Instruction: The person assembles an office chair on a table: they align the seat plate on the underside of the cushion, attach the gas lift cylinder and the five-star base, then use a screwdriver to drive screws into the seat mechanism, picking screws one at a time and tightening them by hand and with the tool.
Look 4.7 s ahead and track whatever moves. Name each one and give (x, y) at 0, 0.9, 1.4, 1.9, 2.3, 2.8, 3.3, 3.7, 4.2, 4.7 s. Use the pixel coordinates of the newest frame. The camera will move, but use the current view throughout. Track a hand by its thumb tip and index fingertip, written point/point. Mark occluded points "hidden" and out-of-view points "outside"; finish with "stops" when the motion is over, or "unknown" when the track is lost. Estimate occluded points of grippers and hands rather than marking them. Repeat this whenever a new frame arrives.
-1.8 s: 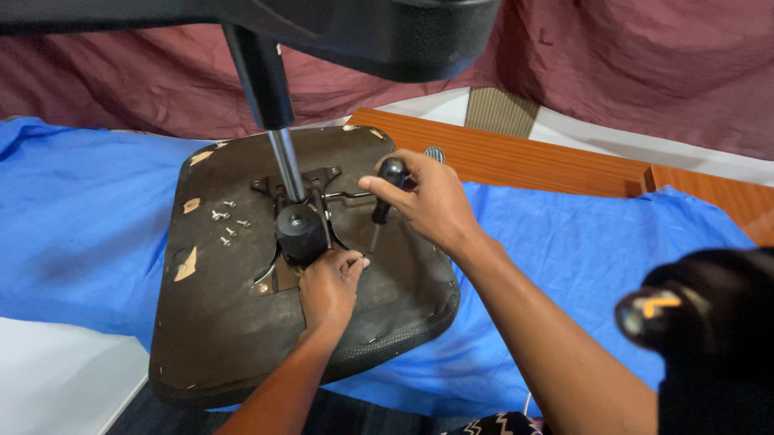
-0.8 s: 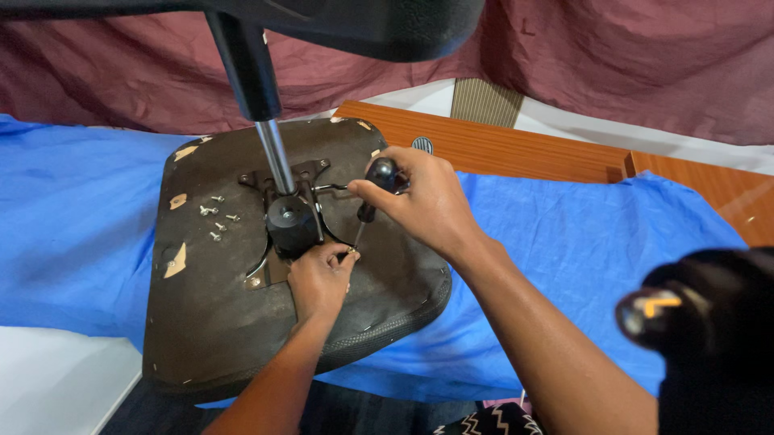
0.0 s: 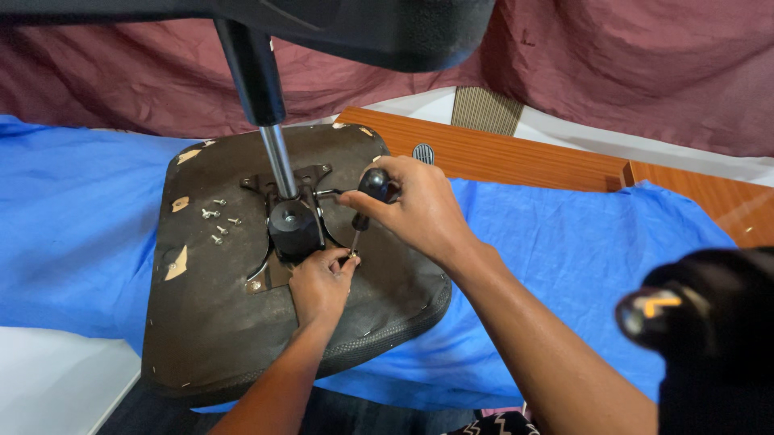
small metal screw: (352, 254) (354, 258) (355, 261) (354, 263) (354, 261) (353, 258) (359, 251) (363, 253) (369, 256) (369, 256)
left hand: (357, 259)/(349, 255) (356, 258)/(348, 251) (358, 261)/(349, 255) (361, 267)/(349, 257) (357, 264)/(348, 256) (361, 261)/(346, 242) (364, 247)/(355, 232) (366, 226)/(359, 216) (358, 221)/(343, 160) (349, 179)/(330, 163)
right hand: (342, 199)/(370, 197) (331, 189)/(367, 161) (331, 180)/(351, 173) (329, 179)/(346, 171) (325, 190)/(364, 180) (329, 198)/(368, 185) (341, 186)/(365, 181) (340, 192)/(349, 168) (342, 189)/(339, 163) (332, 210)/(350, 190)

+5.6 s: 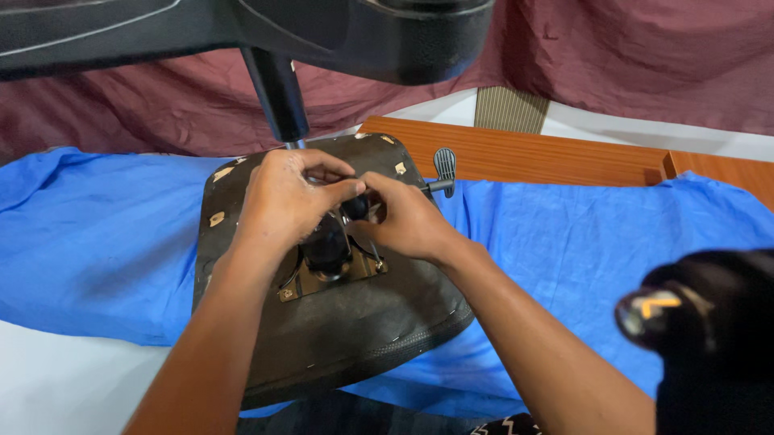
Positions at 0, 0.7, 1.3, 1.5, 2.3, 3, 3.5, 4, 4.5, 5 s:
left hand: (356, 193)/(347, 177) (354, 200)/(342, 179) (370, 193)/(366, 163) (379, 199)/(367, 161) (364, 205)/(367, 163) (367, 196)/(363, 166) (365, 192)/(363, 163) (360, 192)/(354, 156) (360, 194)/(355, 158) (360, 193)/(358, 161)

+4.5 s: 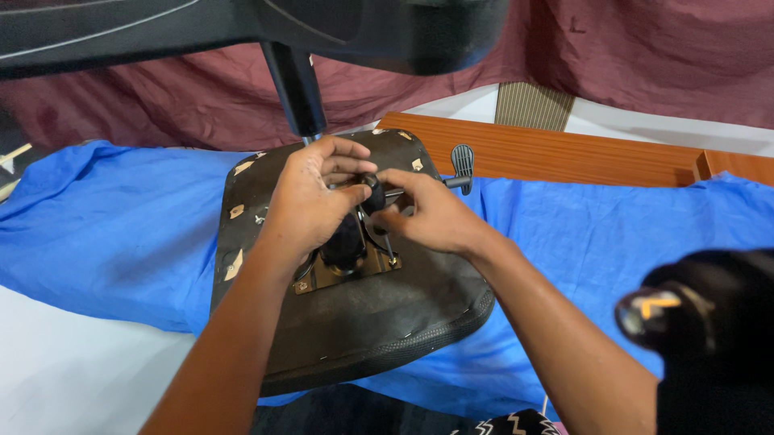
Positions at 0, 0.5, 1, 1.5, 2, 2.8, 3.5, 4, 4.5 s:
black-handled screwdriver: (377, 210) (382, 216) (385, 215) (385, 217) (383, 216) (383, 213) (385, 217) (392, 213) (399, 213)
left hand: (374, 190)/(370, 153) (374, 189)/(373, 157) (380, 187)/(375, 157) (380, 191)/(388, 164) (383, 193)/(369, 143) (376, 193)/(368, 173) (377, 196)/(370, 157) (395, 223)/(379, 197) (404, 224)/(384, 200)
right hand: (372, 222)/(363, 195) (373, 219)/(368, 194) (377, 215)/(372, 193) (384, 215)/(375, 192) (377, 220)/(372, 200) (372, 221)/(380, 195) (377, 213)/(380, 191) (366, 210)/(398, 186) (371, 199)/(396, 174)

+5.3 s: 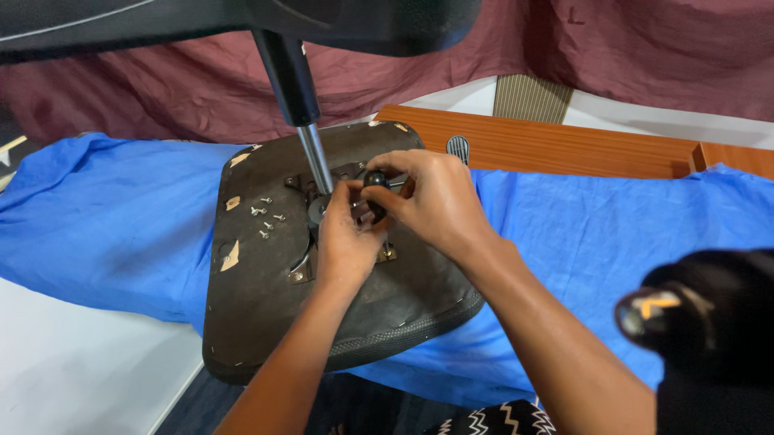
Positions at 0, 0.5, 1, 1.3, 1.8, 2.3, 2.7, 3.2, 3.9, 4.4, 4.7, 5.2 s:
black-handled screwdriver: (379, 208) (389, 206) (388, 205) (389, 208) (395, 206) (399, 208) (392, 212) (379, 217) (370, 224) (382, 221) (382, 220) (385, 229)
left hand: (394, 216)/(372, 190) (397, 216)/(387, 192) (398, 217)/(398, 195) (399, 221)/(395, 195) (401, 221)/(391, 196) (407, 224)/(395, 199) (403, 233)/(391, 203) (391, 229)/(380, 210) (389, 237)/(373, 216) (397, 235)/(383, 214) (398, 234)/(384, 216) (399, 240)/(390, 222)
right hand: (371, 196)/(372, 166) (367, 189)/(409, 180) (372, 187)/(384, 162) (375, 186)/(410, 176) (384, 199)/(394, 172) (390, 207)/(397, 184) (377, 209)/(392, 191) (372, 220)/(371, 193) (364, 231)/(375, 200) (375, 218)/(405, 196) (380, 213)/(408, 191) (373, 230)/(411, 202)

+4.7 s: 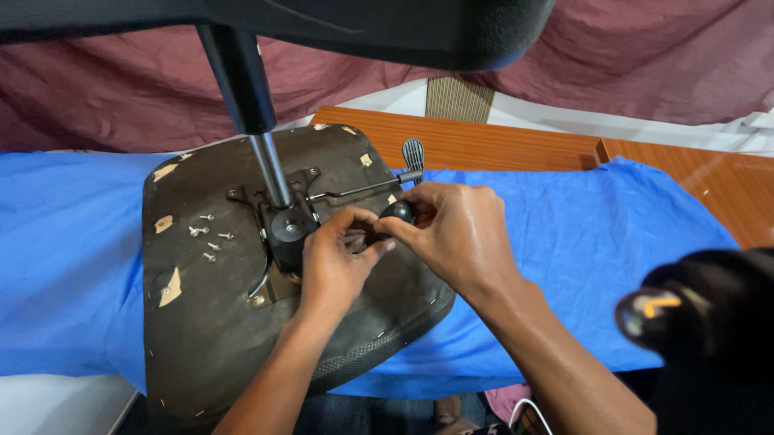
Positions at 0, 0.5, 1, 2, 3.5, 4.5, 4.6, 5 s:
black-handled screwdriver: (379, 230) (382, 239) (381, 244) (370, 241) (363, 240) (364, 236) stops
left hand: (392, 242)/(376, 224) (392, 248)/(381, 230) (398, 246)/(385, 227) (384, 250)/(375, 228) (376, 244)/(370, 227) (376, 246)/(373, 226) (376, 249)/(370, 226) (369, 243)/(365, 228)
right hand: (383, 223)/(407, 198) (381, 242)/(413, 210) (385, 245)/(404, 219) (374, 237)/(390, 216) (359, 246)/(375, 218) (364, 237)/(381, 212) (363, 232)/(387, 222) (356, 221)/(395, 230)

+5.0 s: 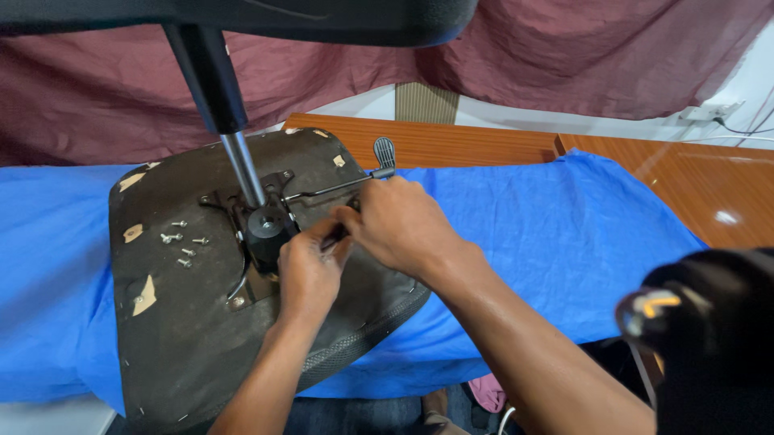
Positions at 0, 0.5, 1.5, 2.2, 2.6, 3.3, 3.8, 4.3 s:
black-handled screwdriver: (340, 227) (348, 233) (351, 227) (354, 232) (355, 235) (348, 226) stops
left hand: (351, 236)/(345, 222) (358, 248)/(353, 225) (365, 241)/(354, 220) (367, 243)/(363, 229) (367, 246)/(366, 231) (362, 239)/(366, 231) (364, 243)/(353, 242) (361, 241)/(347, 239)
right hand: (336, 213)/(375, 221) (342, 229)/(379, 218) (344, 202)/(392, 216) (352, 224)/(382, 208) (352, 218)/(390, 241) (349, 235)/(366, 216) (341, 218)/(397, 228) (342, 214)/(385, 222)

